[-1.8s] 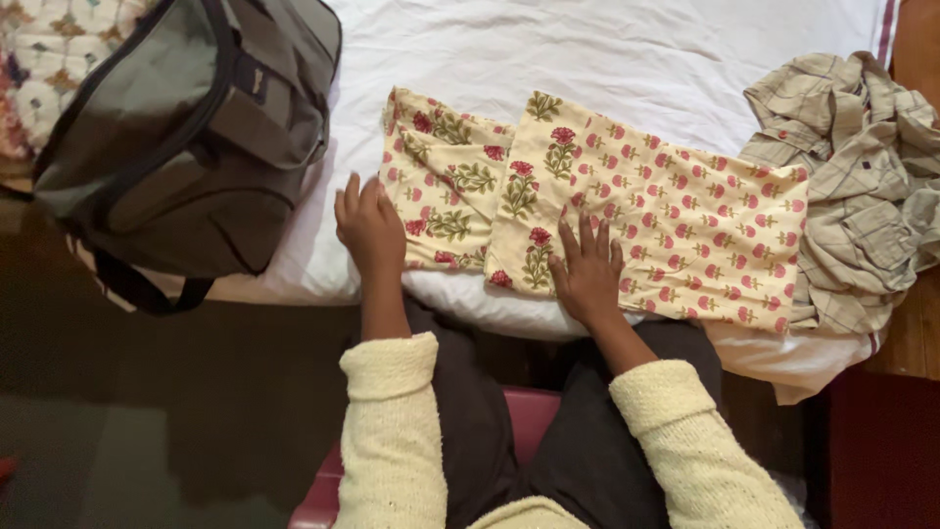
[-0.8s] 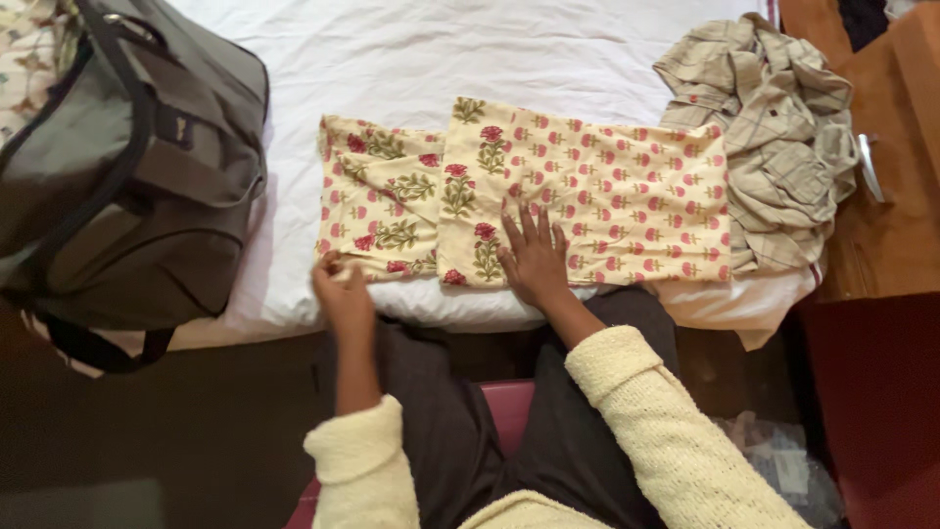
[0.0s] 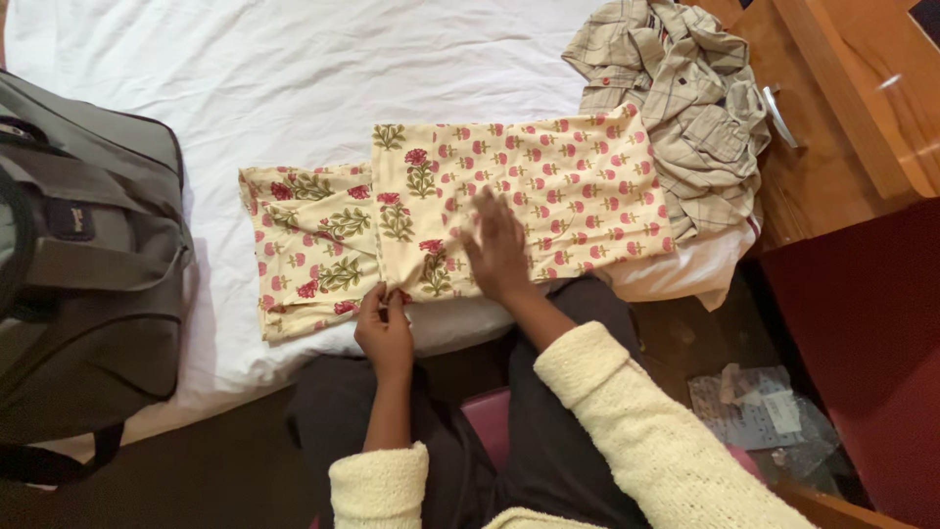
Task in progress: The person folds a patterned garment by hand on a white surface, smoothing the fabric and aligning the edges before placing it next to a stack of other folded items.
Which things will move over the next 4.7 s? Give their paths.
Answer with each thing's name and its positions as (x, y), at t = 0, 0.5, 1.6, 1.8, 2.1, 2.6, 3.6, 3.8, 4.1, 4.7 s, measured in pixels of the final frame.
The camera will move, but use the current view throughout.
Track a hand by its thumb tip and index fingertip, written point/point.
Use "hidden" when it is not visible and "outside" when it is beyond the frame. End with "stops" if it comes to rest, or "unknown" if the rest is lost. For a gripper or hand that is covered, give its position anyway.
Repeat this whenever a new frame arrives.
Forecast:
cream garment with pink floral print: (463, 213) (453, 213) (362, 228) (360, 229) (360, 228) (362, 226) (462, 212) (467, 216) (463, 213) (475, 221)
left hand: (396, 295)/(391, 288) (402, 301)/(366, 288) (475, 327)/(441, 291) (474, 325)/(443, 289) (465, 330)/(441, 295) (464, 335)/(436, 290) (463, 331)/(432, 286) (431, 305)/(379, 287) (403, 286)/(382, 282) (400, 292)/(361, 280)
right hand: (463, 236)/(476, 196) (622, 206)/(667, 196) (343, 367)/(333, 328) (389, 352)/(380, 322) (445, 295)/(421, 256) (448, 280)/(434, 234) (620, 225)/(619, 211) (631, 228)/(635, 220) (499, 242)/(543, 195) (491, 210)/(479, 216)

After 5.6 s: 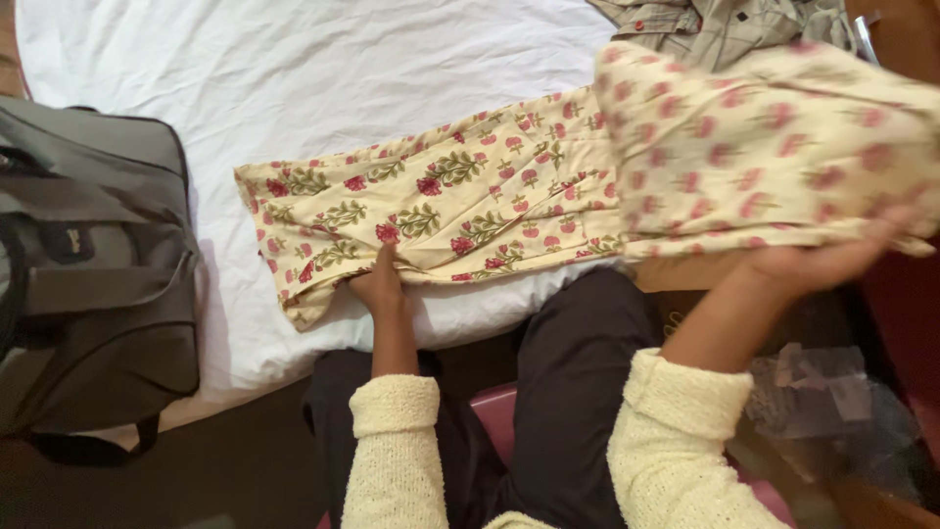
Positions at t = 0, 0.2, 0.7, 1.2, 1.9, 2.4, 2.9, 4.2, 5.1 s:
cream garment with pink floral print: (587, 184) (614, 179) (685, 176) (676, 160) (450, 199) (458, 194) (459, 196) (455, 190) (451, 180)
left hand: (390, 241)/(375, 238) (393, 228)/(381, 224) (548, 260)/(548, 228) (469, 189)/(462, 177) (221, 315)/(191, 299) (236, 339)/(189, 321) (381, 286)/(374, 279) (401, 215)/(395, 212) (441, 226)/(432, 211)
right hand: (898, 215)/(895, 159) outside outside (914, 127)/(903, 79) (714, 139)/(699, 120) (734, 120)/(752, 113) (604, 141)/(631, 83) (635, 11)/(657, 0) (699, 111)/(732, 94)

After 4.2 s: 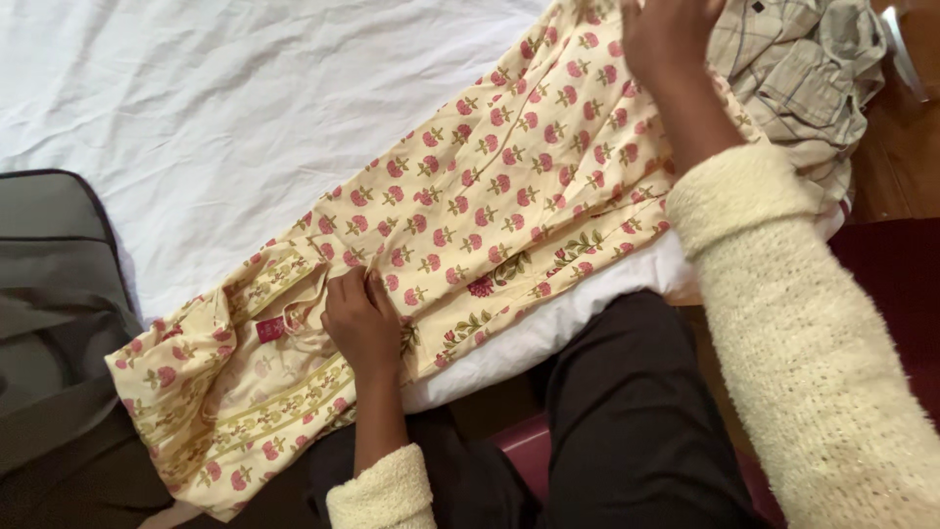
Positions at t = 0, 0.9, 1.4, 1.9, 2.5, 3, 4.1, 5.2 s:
cream garment with pink floral print: (433, 235) (426, 221) (436, 223) (400, 221) (405, 217) (410, 207) (438, 210) (439, 212)
left hand: (374, 274)/(365, 271) (424, 282)/(411, 266) (444, 289)/(439, 260) (333, 252)/(334, 243) (423, 266)/(416, 244) (423, 265)/(409, 239) (508, 299)/(486, 253) (520, 314)/(504, 264)
right hand: (622, 6)/outside (695, 120)/(726, 97) (689, 67)/(716, 38) unknown

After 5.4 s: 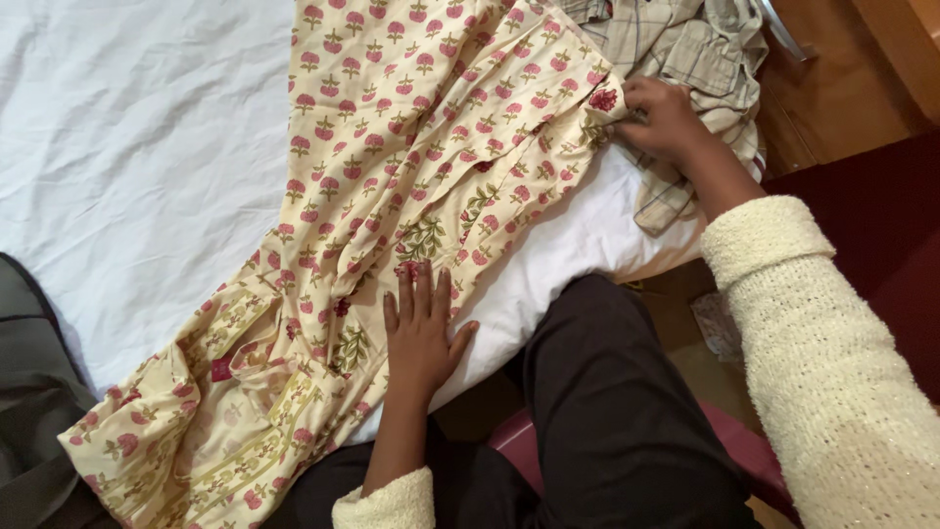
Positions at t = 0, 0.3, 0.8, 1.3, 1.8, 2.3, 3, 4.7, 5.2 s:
cream garment with pink floral print: (374, 228) (372, 228) (369, 222) (367, 221) (366, 232) (359, 249) (389, 270) (345, 251) (341, 251)
left hand: (475, 323)/(443, 270) (474, 322)/(444, 270) (372, 288)/(352, 265) (354, 286)/(316, 269) (363, 312)/(356, 301) (399, 344)/(370, 308) (478, 349)/(474, 334) (376, 321)/(356, 306) (359, 332)/(335, 305)
right hand: (613, 132)/(613, 112) (592, 120)/(595, 92) (588, 109)/(598, 105) (606, 95)/(609, 83) (572, 130)/(546, 83) (613, 104)/(605, 98) (776, 337)/(742, 311) unknown

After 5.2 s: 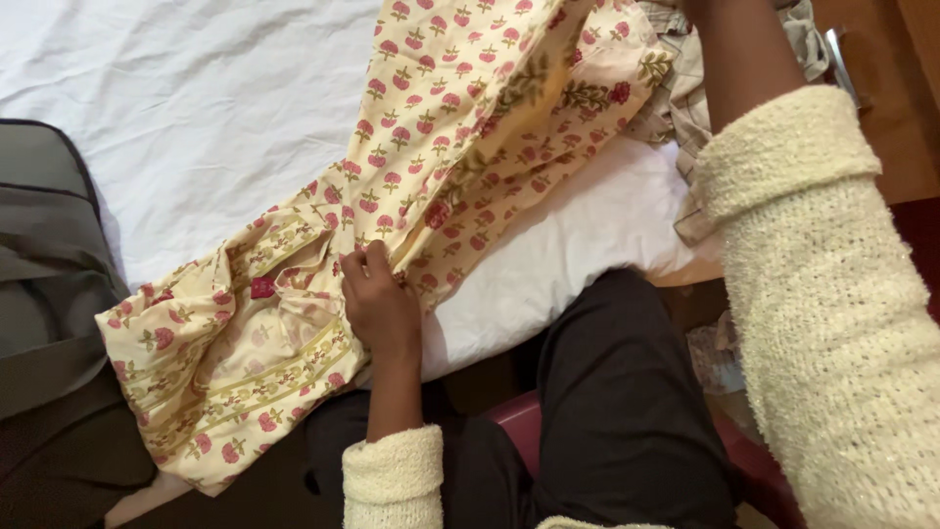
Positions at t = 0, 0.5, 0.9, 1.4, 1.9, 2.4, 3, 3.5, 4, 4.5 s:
cream garment with pink floral print: (397, 198) (402, 195) (403, 204) (397, 203) (396, 203) (399, 197) (404, 201) (413, 195) (417, 198) (421, 189)
left hand: (396, 281)/(382, 248) (405, 276)/(399, 239) (414, 291)/(411, 275) (423, 285)/(419, 278) (450, 265)/(432, 270) (418, 245)/(402, 225) (431, 257)/(427, 238) (435, 268)/(442, 241) (447, 279)/(458, 245) (418, 266)/(419, 240)
right hand: (645, 18)/outside (637, 65)/(641, 30) (625, 87)/(632, 56) (660, 20)/outside (576, 38)/(594, 10) (598, 30)/(616, 11) (573, 124)/(572, 135) (620, 48)/outside (646, 76)/(676, 32) (638, 83)/(652, 52)

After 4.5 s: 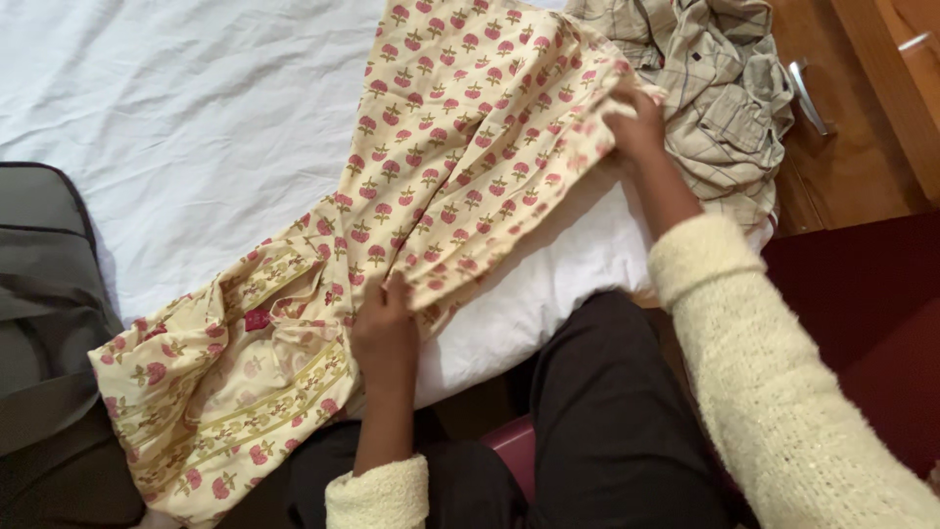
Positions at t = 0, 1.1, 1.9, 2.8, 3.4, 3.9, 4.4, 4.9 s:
cream garment with pink floral print: (399, 223) (389, 228) (396, 236) (403, 250) (403, 250) (403, 250) (403, 250) (414, 232)
left hand: (399, 299)/(399, 274) (405, 326)/(418, 295) (420, 328)/(422, 303) (474, 333)/(459, 304) (468, 319)/(451, 276) (470, 318)/(450, 269) (486, 312)/(461, 267) (505, 309)/(491, 279)
right hand: (603, 116)/(614, 88) (603, 129)/(632, 77) (665, 97)/(679, 68) (463, 293)/(445, 252) (488, 267)/(468, 231) (564, 121)/(575, 82) (521, 158)/(529, 122) (356, 133)/(328, 116)

